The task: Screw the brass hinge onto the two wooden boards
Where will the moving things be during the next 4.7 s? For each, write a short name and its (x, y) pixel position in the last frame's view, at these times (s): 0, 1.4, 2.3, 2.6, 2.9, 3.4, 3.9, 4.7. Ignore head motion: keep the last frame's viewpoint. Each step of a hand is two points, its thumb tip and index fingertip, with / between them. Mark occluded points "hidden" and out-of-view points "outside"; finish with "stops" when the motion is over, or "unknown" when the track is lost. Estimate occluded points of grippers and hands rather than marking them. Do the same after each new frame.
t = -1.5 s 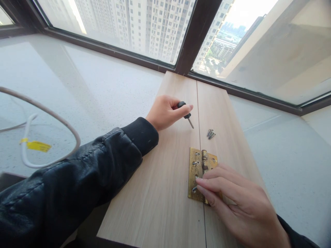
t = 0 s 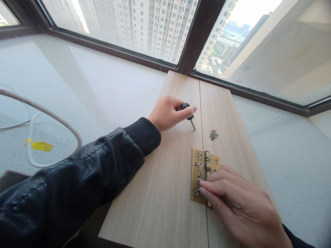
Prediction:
stubby black screwdriver: (189, 114) (189, 114) (235, 142) (253, 182) (248, 181) (240, 180) (242, 181) (264, 194)
small metal screw: (197, 192) (199, 193) (220, 200) (220, 200) (220, 200) (220, 200) (220, 198) (225, 196)
left hand: (196, 109)/(175, 116) (195, 110)/(176, 117) (218, 102)/(181, 112) (190, 117)/(185, 112) (189, 120)/(187, 106) (189, 118)/(188, 105) stops
right hand: (206, 185)/(207, 198) (209, 188)/(199, 187) (238, 142)/(225, 139) (247, 177)/(240, 157) (244, 178)/(242, 165) (241, 181)/(240, 173) (245, 182)/(241, 172) (248, 211)/(267, 184)

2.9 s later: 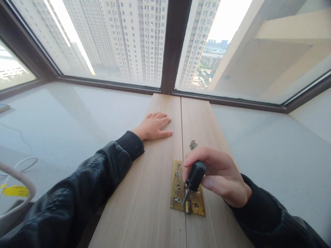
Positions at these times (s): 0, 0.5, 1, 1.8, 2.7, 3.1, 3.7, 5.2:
stubby black screwdriver: (193, 181) (190, 181) (193, 182) (195, 189) (196, 202) (198, 203) (197, 193) (189, 203)
small metal screw: (177, 200) (177, 200) (178, 199) (175, 196) (174, 197) (174, 196) (178, 197) (178, 211)
right hand: (196, 180)/(183, 169) (196, 182)/(185, 175) (200, 183)/(187, 174) (189, 205)/(193, 180) outside/(196, 201) (219, 223)/(194, 210) (218, 215)/(201, 192) (189, 206)/(176, 193)

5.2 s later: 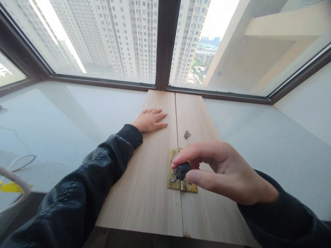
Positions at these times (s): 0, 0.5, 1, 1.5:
stubby black screwdriver: (181, 172) (188, 170) (186, 169) (189, 181)
small metal screw: (173, 180) (175, 181) (177, 182) (177, 188)
left hand: (167, 124)/(166, 114) (167, 125)/(165, 114) (164, 122)/(164, 115) (157, 115)/(156, 115)
right hand: (182, 174)/(171, 166) (193, 176)/(183, 167) (187, 170)/(175, 163) (189, 202)/(188, 177)

